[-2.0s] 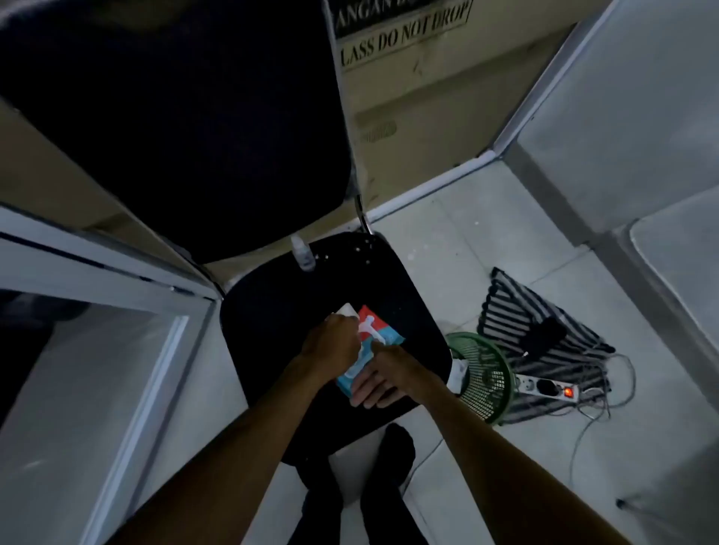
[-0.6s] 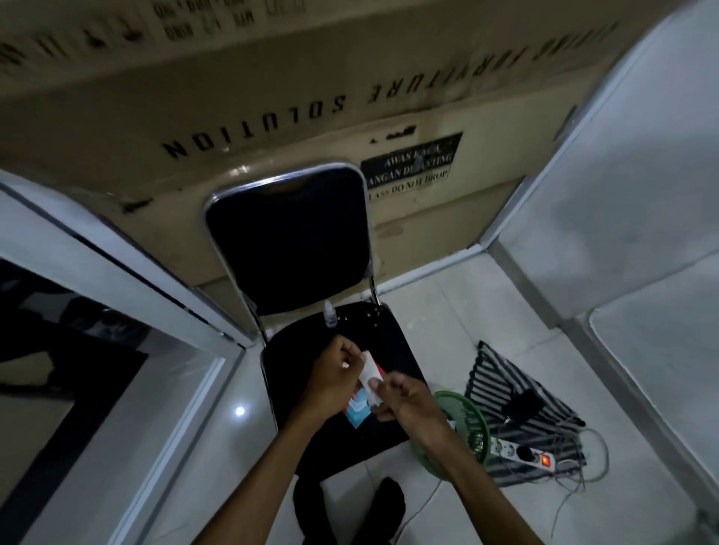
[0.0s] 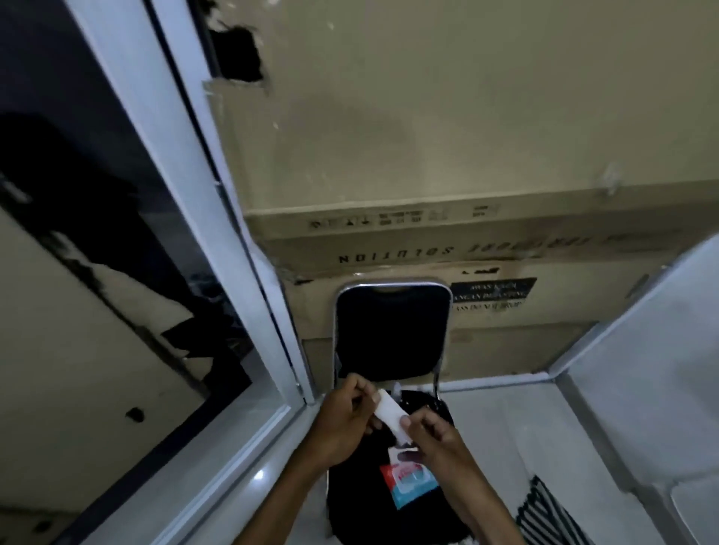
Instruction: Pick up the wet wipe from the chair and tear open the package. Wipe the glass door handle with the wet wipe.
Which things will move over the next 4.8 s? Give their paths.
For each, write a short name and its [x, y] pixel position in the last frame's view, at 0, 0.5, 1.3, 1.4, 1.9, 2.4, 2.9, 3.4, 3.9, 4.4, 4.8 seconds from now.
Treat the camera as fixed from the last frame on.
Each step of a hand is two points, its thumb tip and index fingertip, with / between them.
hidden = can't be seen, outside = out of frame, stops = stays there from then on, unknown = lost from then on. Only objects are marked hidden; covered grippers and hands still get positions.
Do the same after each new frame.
small white wet wipe: [391, 412] [172, 350] outside outside hidden hidden hidden hidden hidden hidden hidden
left hand: [374, 392]/[372, 401] [152, 334]/[143, 344] outside unknown
right hand: [396, 419]/[405, 437] [152, 360]/[178, 344] outside outside unknown

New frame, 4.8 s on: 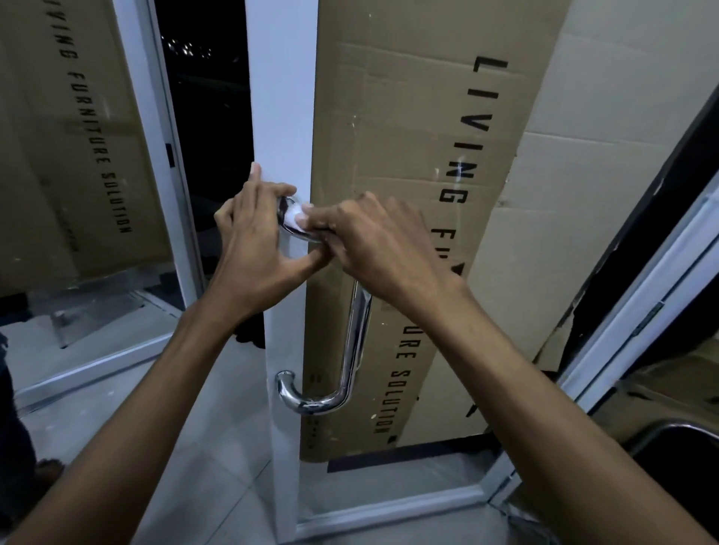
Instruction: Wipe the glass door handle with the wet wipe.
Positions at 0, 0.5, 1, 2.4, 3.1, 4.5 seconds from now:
small white wet wipe: [294, 216] [289, 209] [284, 199] [306, 215] [330, 216] [348, 221]
left hand: [329, 241]/[294, 196] [327, 240]/[288, 187] [327, 240]/[285, 181] [328, 235]/[298, 200] [328, 250]/[312, 196] [315, 260]/[316, 194]
right hand: [312, 222]/[306, 214] [301, 205]/[296, 195] [288, 189]/[282, 183] [328, 228]/[316, 202] [349, 217]/[338, 193] [364, 230]/[359, 208]

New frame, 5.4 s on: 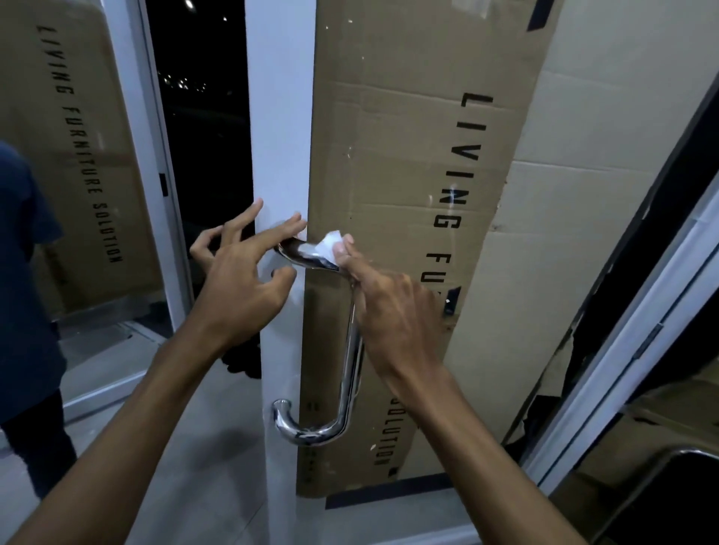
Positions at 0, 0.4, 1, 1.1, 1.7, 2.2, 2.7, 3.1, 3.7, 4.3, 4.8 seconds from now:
small white wet wipe: [328, 246] [325, 249] [344, 257] [338, 254] [353, 266] [335, 248] [294, 232] hidden hidden [333, 247] [359, 257]
left hand: [286, 271]/[302, 217] [282, 270]/[304, 223] [283, 274]/[303, 224] [283, 275]/[303, 224] [287, 274]/[312, 226] [287, 282]/[312, 233] [269, 267]/[285, 224] [263, 263]/[276, 222] [260, 261]/[274, 222] [295, 275]/[318, 235] [321, 276]/[342, 245]
right hand: [362, 271]/[342, 244] [362, 283]/[337, 250] [370, 293]/[351, 258] [361, 289]/[347, 254] [366, 301]/[360, 265] [357, 270]/[352, 237] [311, 236]/[296, 227] [286, 225]/[283, 221] [290, 223]/[292, 220] [353, 268]/[343, 234] [372, 282]/[371, 254]

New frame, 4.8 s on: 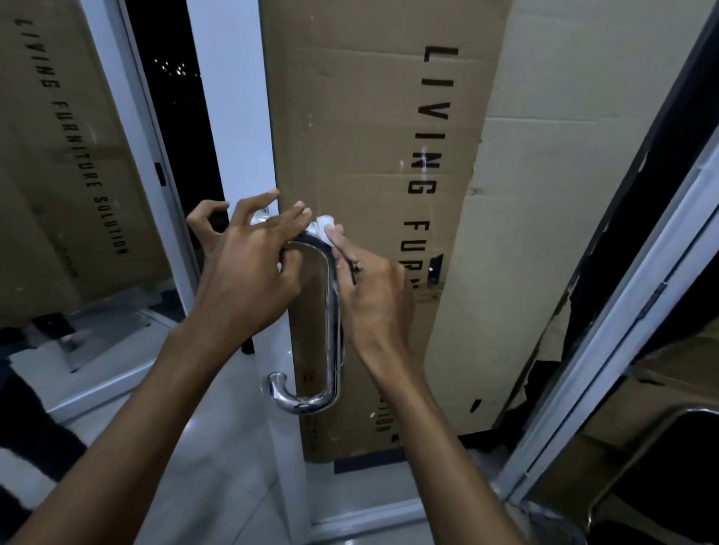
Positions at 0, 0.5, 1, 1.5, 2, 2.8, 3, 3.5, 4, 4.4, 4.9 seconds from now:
small white wet wipe: [324, 228] [339, 237] [349, 252] [350, 249] [349, 273] [341, 274] [341, 260] [338, 268] [339, 286] [339, 290] [321, 211]
left hand: [285, 249]/[307, 217] [294, 242]/[309, 212] [297, 248]/[311, 213] [293, 252]/[305, 210] [297, 251]/[311, 214] [288, 239]/[307, 205] [290, 234]/[307, 201] [289, 226]/[304, 198] stops
right hand: [339, 253]/[337, 224] [350, 258]/[351, 232] [356, 274]/[353, 247] [361, 269]/[354, 246] [353, 286]/[351, 265] [345, 284]/[346, 267] [344, 268]/[345, 255] [342, 277]/[343, 266] [339, 300]/[343, 285] [339, 305]/[342, 293] [331, 224]/[329, 208]

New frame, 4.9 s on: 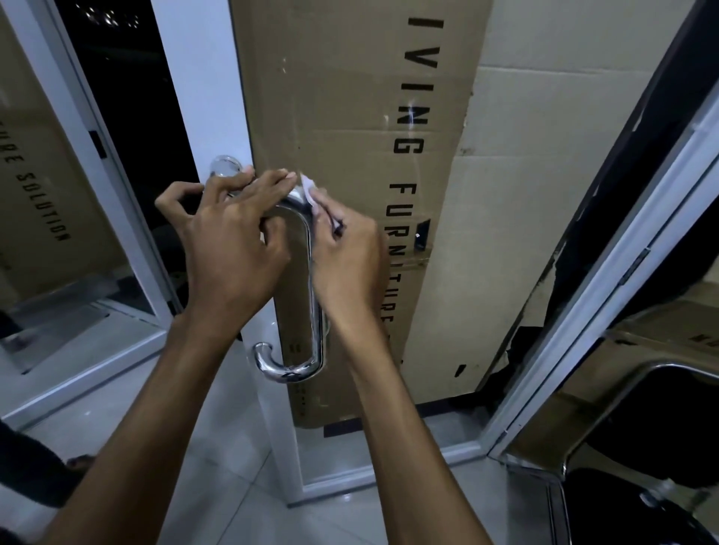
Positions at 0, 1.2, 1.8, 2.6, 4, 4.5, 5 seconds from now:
small white wet wipe: [309, 190] [334, 257] [332, 282] [335, 268] [334, 324] [333, 342] [326, 365]
left hand: [267, 213]/[289, 172] [272, 224]/[289, 173] [273, 226]/[289, 174] stops
right hand: [323, 206]/[319, 185] [334, 274]/[336, 259] [335, 302]/[334, 287] [339, 295]/[338, 268] [338, 338]/[333, 326] [334, 354]/[331, 344] [330, 372]/[324, 363]

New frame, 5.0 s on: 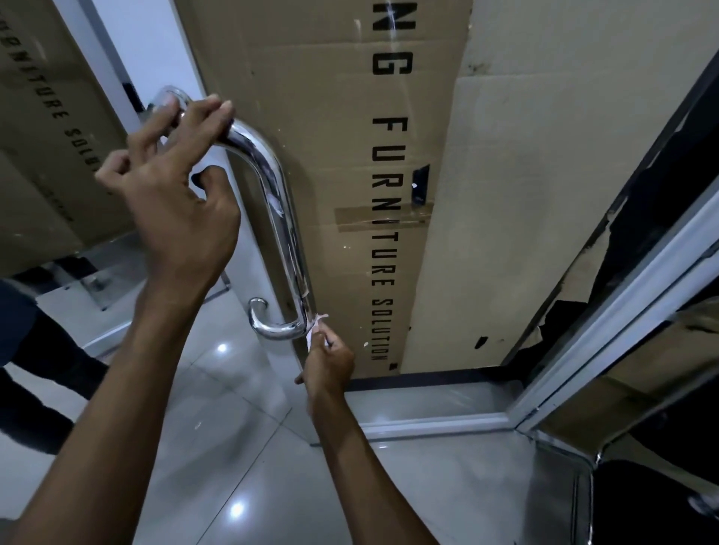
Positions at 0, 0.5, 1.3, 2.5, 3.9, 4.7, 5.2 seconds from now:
small white wet wipe: [316, 328] [298, 348] [300, 350] [306, 342] [255, 336] [284, 345] [235, 347]
left hand: [207, 172]/[218, 99] [206, 173]/[215, 101] [231, 353]/[237, 346] [252, 345]/[287, 343] [237, 338]/[257, 330] [268, 349]/[273, 340] [239, 346]/[241, 338]
right hand: [318, 336]/[315, 326] [306, 343]/[304, 338] [306, 347]/[304, 340] [339, 347]/[332, 340] [328, 355]/[318, 349] [338, 360]/[327, 355] [340, 331]/[331, 325]

